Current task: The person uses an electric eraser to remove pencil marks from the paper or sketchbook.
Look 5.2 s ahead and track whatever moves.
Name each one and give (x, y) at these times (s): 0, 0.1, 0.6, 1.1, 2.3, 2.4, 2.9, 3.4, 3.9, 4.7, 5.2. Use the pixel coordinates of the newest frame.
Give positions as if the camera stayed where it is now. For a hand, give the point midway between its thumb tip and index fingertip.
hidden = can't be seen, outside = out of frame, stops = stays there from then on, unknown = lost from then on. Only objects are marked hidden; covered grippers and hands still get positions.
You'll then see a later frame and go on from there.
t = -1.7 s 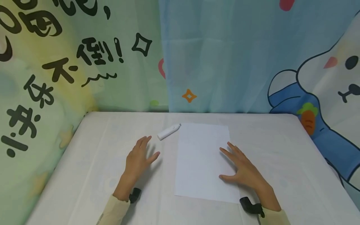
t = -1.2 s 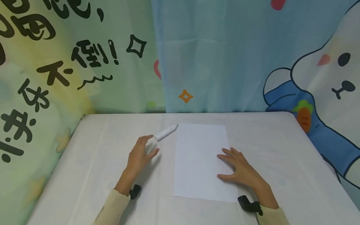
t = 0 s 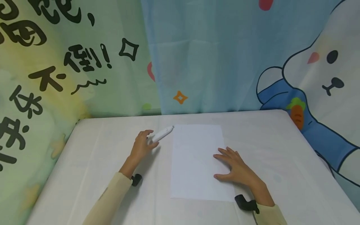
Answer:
white electric eraser: (163, 134) (163, 134) (163, 134) (163, 134) (162, 132) (162, 131) (161, 128) (162, 129) (161, 128) (163, 129) (165, 127)
left hand: (169, 135) (170, 135) (171, 133) (173, 135) (172, 132) (172, 131) (173, 125) (173, 125) (171, 123) (173, 122) (175, 121)

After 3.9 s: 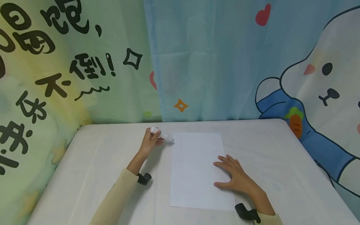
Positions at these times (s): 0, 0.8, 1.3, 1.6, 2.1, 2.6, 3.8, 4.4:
white electric eraser: (162, 134) (164, 135) (166, 133) (165, 133) (164, 132) (169, 134) (166, 127) (169, 126)
left hand: (172, 130) (174, 129) (175, 127) (174, 128) (176, 129) (182, 131) (179, 125) (181, 124)

